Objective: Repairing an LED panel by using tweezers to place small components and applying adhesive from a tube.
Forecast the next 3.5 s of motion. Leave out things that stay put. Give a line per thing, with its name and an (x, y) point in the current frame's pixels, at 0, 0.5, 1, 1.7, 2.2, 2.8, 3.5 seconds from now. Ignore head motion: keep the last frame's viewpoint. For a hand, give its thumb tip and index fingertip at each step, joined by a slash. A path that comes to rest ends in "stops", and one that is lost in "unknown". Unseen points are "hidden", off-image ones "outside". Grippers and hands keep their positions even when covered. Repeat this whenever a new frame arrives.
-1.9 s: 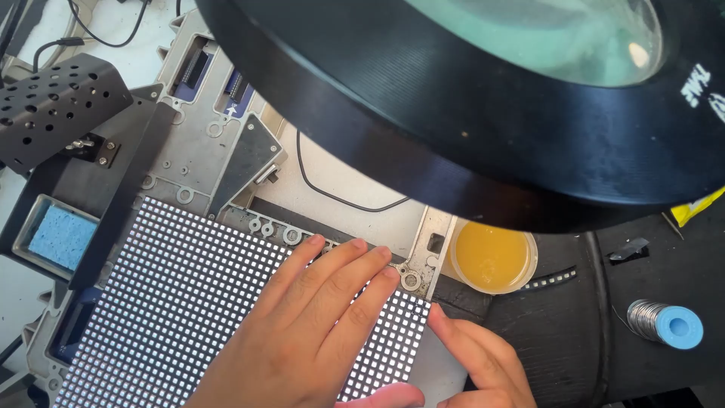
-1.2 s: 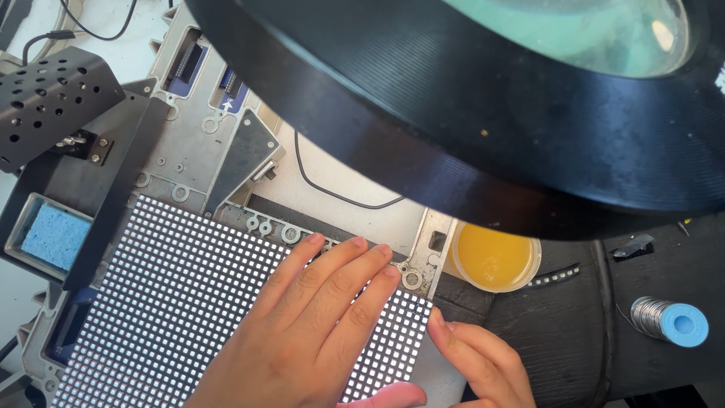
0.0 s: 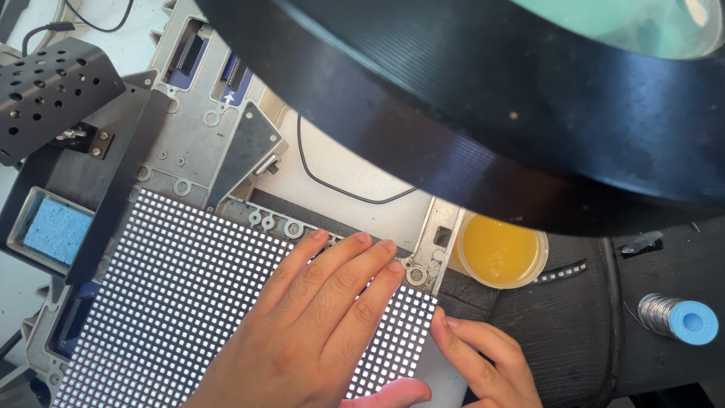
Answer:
left hand: (426, 386)/(398, 274) (429, 386)/(398, 277) (431, 400)/(398, 283) (433, 402)/(404, 285) (433, 399)/(408, 283) (442, 388)/(418, 277) (443, 385)/(416, 277)
right hand: (457, 401)/(444, 324) (478, 374)/(440, 327) (474, 392)/(436, 332) outside (462, 399)/(501, 401) outside/(458, 308) outside/(455, 317)

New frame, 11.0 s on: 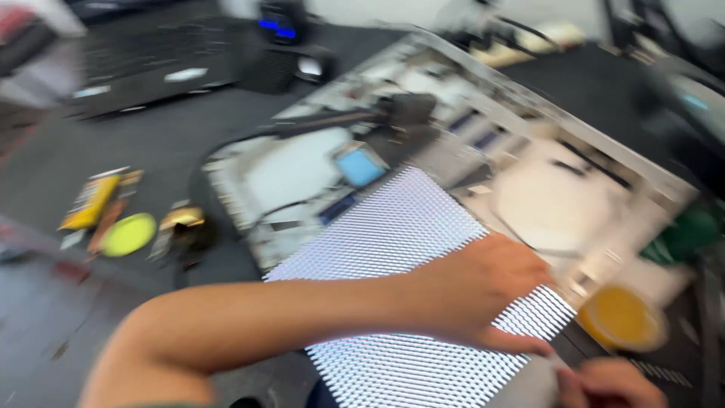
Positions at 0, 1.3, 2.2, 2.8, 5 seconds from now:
left hand: (545, 357)/(542, 290) (575, 344)/(585, 276) (574, 352)/(586, 279) (584, 355)/(598, 284) (140, 254)/(143, 249)
right hand: (562, 370)/(575, 381) (594, 366)/(596, 379) (605, 385)/(611, 387) (625, 374)/(620, 371) unknown

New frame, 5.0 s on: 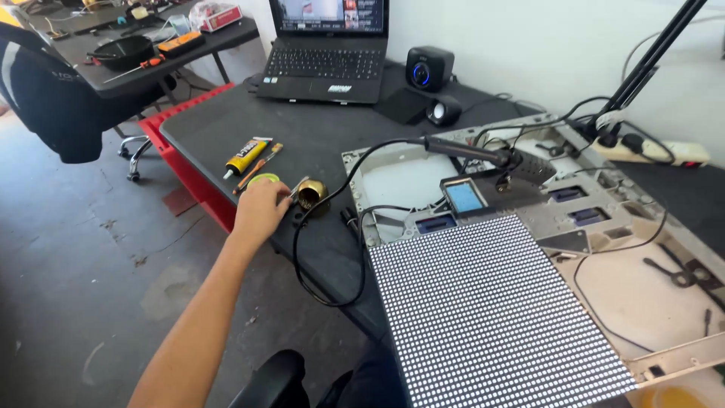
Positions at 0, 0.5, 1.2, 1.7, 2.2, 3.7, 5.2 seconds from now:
black curved-tip tweezers: (296, 189) (298, 187) (598, 299) (671, 333) (655, 331) (651, 333) (643, 329)
left hand: (288, 199)/(290, 196) (285, 186)/(276, 199) (588, 306)/(594, 298) (670, 348)/(674, 346) (648, 352)/(662, 337) (644, 351)/(655, 340) (636, 348)/(647, 335)

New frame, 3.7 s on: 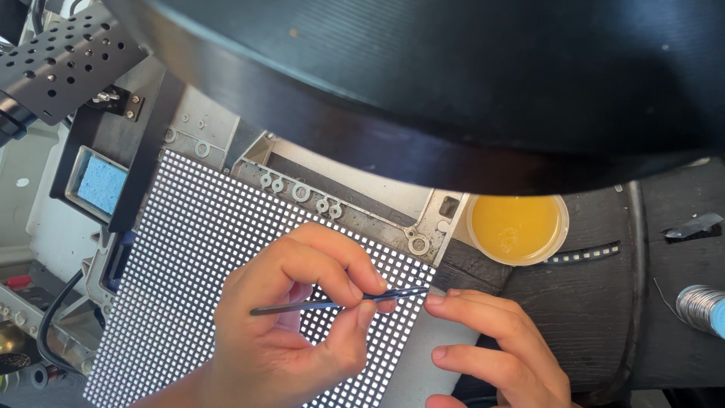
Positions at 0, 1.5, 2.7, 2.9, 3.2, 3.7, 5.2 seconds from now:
black curved-tip tweezers: (338, 303) (332, 293) (336, 289) (338, 289) (339, 289) (330, 293) (352, 344)
left hand: (369, 306)/(355, 302) (364, 298)/(346, 294) (368, 294)/(352, 287) (370, 295)/(355, 291) (367, 294)/(356, 289) (359, 309)/(375, 277) (389, 342)/(393, 311)

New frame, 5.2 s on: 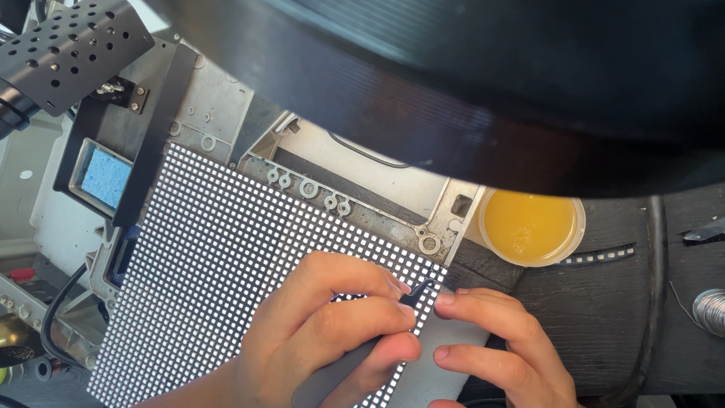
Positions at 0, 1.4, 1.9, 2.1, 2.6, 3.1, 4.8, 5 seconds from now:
black curved-tip tweezers: (365, 347) (367, 355) (359, 353) (341, 339) (340, 296) (340, 294) (348, 300) (342, 300)
left hand: (403, 345)/(406, 312) (406, 362)/(403, 321) (402, 348)/(399, 312) (389, 335)/(386, 295) (384, 294)/(357, 288) (385, 290)/(360, 289) (391, 293)/(369, 297) (387, 292)/(365, 295)

